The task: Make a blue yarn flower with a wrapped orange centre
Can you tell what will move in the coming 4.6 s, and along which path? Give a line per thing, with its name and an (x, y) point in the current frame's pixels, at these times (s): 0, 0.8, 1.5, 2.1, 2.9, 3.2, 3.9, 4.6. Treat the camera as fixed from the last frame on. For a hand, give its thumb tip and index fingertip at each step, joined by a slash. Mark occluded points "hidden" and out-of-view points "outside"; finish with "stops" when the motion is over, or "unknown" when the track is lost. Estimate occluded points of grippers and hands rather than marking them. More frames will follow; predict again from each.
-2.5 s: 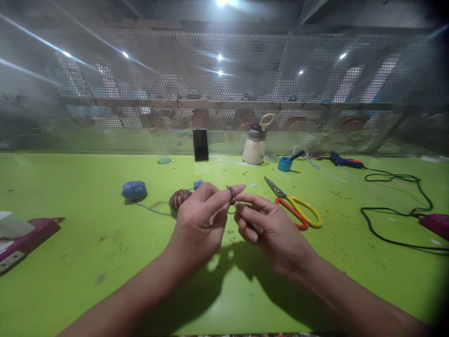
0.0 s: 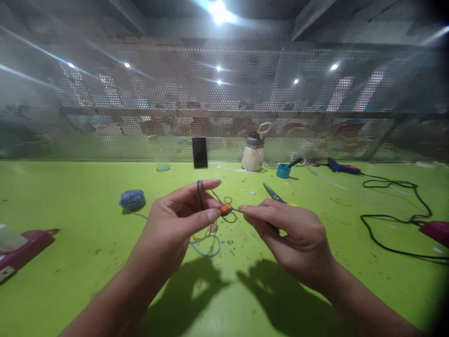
small orange and dark blue crochet piece: (225, 210) (226, 211) (235, 213) (231, 211) (227, 210) (229, 210) (236, 213) (248, 196)
crochet hook with dark handle: (251, 215) (256, 221) (253, 216) (260, 232) (245, 217) (245, 217) (259, 228) (272, 206)
left hand: (226, 210)/(219, 182) (227, 210)/(222, 187) (236, 217)/(234, 195) (226, 219)/(245, 209) (225, 208)/(223, 193) (226, 209)/(224, 194) (234, 215)/(230, 190) (209, 204)/(212, 193)
right hand: (252, 219)/(237, 215) (248, 222)/(235, 219) (248, 220)/(229, 204) (241, 215)/(231, 199) (238, 219)/(227, 206) (239, 219)/(228, 206) (246, 216)/(230, 203) (259, 202)/(242, 192)

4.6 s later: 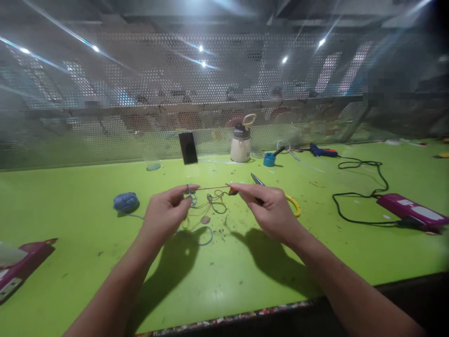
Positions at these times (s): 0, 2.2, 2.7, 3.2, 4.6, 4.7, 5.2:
small orange and dark blue crochet piece: (232, 191) (258, 169) (246, 178) (237, 192) (221, 207) stops
crochet hook with dark handle: (253, 198) (269, 175) (258, 180) (251, 190) (238, 204) (237, 204) (234, 208)
left hand: (198, 201)/(201, 191) (125, 167)/(133, 182) (136, 167)/(140, 170) (170, 173)/(161, 150) (206, 195)/(201, 174) (209, 197)/(199, 172) (208, 201)/(197, 176)
right hand: (241, 196)/(227, 188) (262, 174)/(254, 164) (251, 184)/(241, 176) (242, 195)/(231, 190) (227, 210)/(214, 202) stops

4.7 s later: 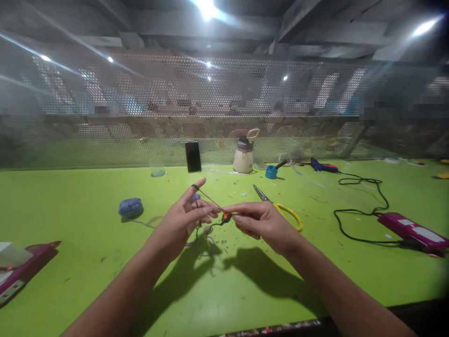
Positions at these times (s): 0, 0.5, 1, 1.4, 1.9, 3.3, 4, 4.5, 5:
small orange and dark blue crochet piece: (226, 217) (224, 219) (223, 218) (222, 219) (223, 218) (217, 212) (222, 215) (223, 217) (224, 221)
crochet hook with dark handle: (242, 215) (239, 219) (239, 218) (237, 221) (243, 231) (237, 220) (236, 219) (237, 219) (238, 222)
left hand: (216, 208)/(206, 182) (214, 211)/(203, 185) (200, 201)/(205, 202) (224, 218)/(219, 203) (226, 223)/(220, 200) (219, 219)/(214, 199) (224, 218)/(195, 179) (223, 218)/(188, 175) unknown

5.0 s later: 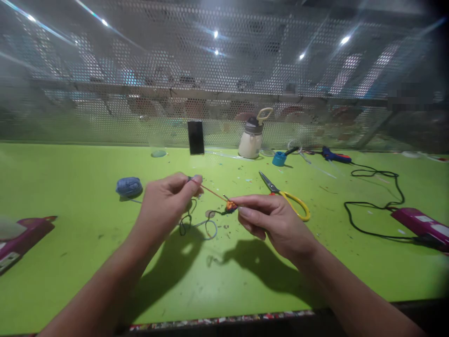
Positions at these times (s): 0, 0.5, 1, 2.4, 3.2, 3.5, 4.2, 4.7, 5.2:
small orange and dark blue crochet piece: (230, 207) (227, 203) (225, 204) (225, 205) (221, 203) (223, 204) (224, 203) stops
crochet hook with dark handle: (246, 209) (243, 207) (245, 209) (244, 222) (244, 210) (250, 212) (249, 214) (245, 215) (249, 210)
right hand: (239, 212)/(229, 202) (235, 207)/(224, 198) (235, 211)/(223, 202) (231, 208)/(223, 198) (236, 211)/(222, 203) (244, 212)/(224, 206) (245, 211)/(225, 204) (230, 207)/(221, 202) (238, 209)/(224, 201)

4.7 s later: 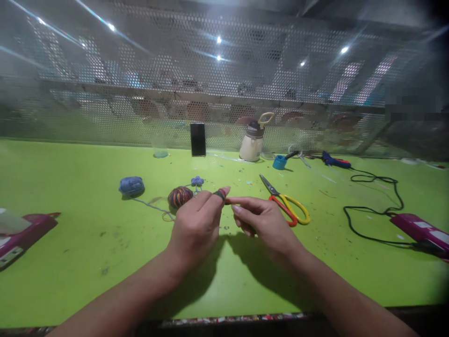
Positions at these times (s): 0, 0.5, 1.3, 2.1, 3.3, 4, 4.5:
small orange and dark blue crochet piece: (227, 201) (227, 201) (223, 202) (222, 203) (227, 209) (226, 224) (225, 214)
crochet hook with dark handle: (246, 215) (250, 210) (248, 217) (251, 215) (247, 212) (254, 225) (252, 219)
left hand: (223, 203)/(229, 197) (223, 202)/(222, 206) (220, 200)/(221, 202) (219, 202)/(220, 198) (217, 191)/(205, 169) (199, 193)/(191, 210) (226, 223)/(233, 197)
right hand: (231, 207)/(223, 202) (239, 209)/(225, 201) (244, 212)/(224, 201) (241, 215)/(222, 204) (240, 216)/(228, 206) (239, 227)/(224, 222) (239, 218)/(223, 214)

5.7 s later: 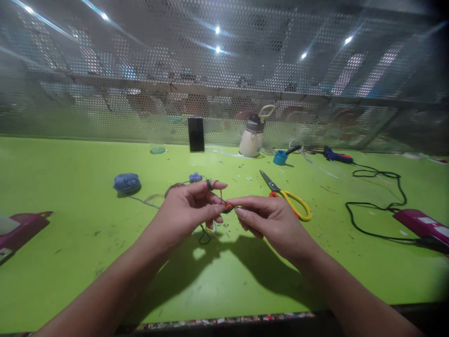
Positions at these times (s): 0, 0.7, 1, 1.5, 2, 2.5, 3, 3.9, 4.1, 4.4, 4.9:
crochet hook with dark handle: (246, 210) (247, 220) (249, 212) (256, 206) (259, 208) (259, 208) (248, 207) (249, 207) (248, 207) (252, 218) (252, 217)
left hand: (232, 208)/(227, 188) (226, 206)/(233, 183) (234, 203)/(224, 179) (230, 203)/(221, 177) (229, 204)/(223, 179) (227, 203)/(226, 178) (235, 208)/(230, 183) (234, 205)/(230, 189) (228, 204)/(227, 191) (227, 208)/(228, 211) (229, 203)/(229, 194)
right hand: (235, 213)/(223, 204) (233, 205)/(225, 201) (237, 205)/(229, 201) (244, 208)/(234, 204) (250, 207)/(238, 203) (250, 208)/(240, 206) (243, 208)/(236, 206) (241, 209)/(226, 198) (238, 210)/(225, 199) (238, 209)/(226, 198) (238, 205)/(225, 194)

